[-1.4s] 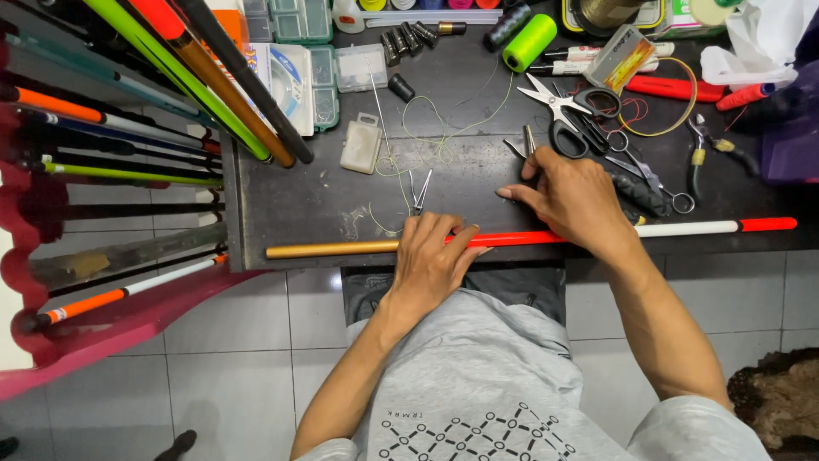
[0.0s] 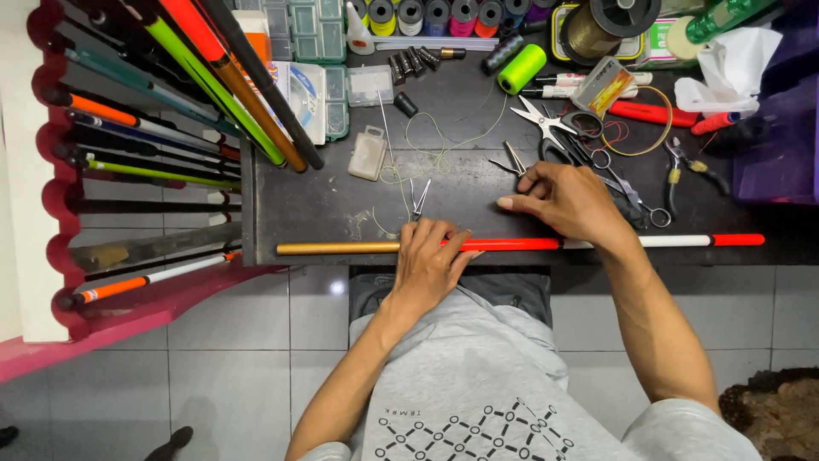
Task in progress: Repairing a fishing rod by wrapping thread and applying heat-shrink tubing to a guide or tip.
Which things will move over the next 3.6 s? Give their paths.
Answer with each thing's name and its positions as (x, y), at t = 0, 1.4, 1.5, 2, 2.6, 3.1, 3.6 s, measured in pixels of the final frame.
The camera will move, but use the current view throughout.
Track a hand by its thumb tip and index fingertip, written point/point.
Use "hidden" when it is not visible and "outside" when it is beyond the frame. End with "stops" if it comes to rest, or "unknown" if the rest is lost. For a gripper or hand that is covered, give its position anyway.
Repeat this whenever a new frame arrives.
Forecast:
gold, red and white fishing rod: (521, 243) (525, 240) (528, 240) (542, 226) (540, 215) stops
left hand: (477, 252)/(470, 239) (481, 251)/(478, 238) (484, 248)/(481, 238) (499, 232)/(494, 218) (494, 223)/(490, 211) (493, 223)/(486, 207) (501, 230)/(489, 210)
right hand: (504, 206)/(524, 194) (616, 305)/(613, 300) (617, 304)/(617, 286) (623, 265)/(620, 260) (578, 241)/(580, 230) (575, 238)/(575, 226) (577, 232)/(573, 245)

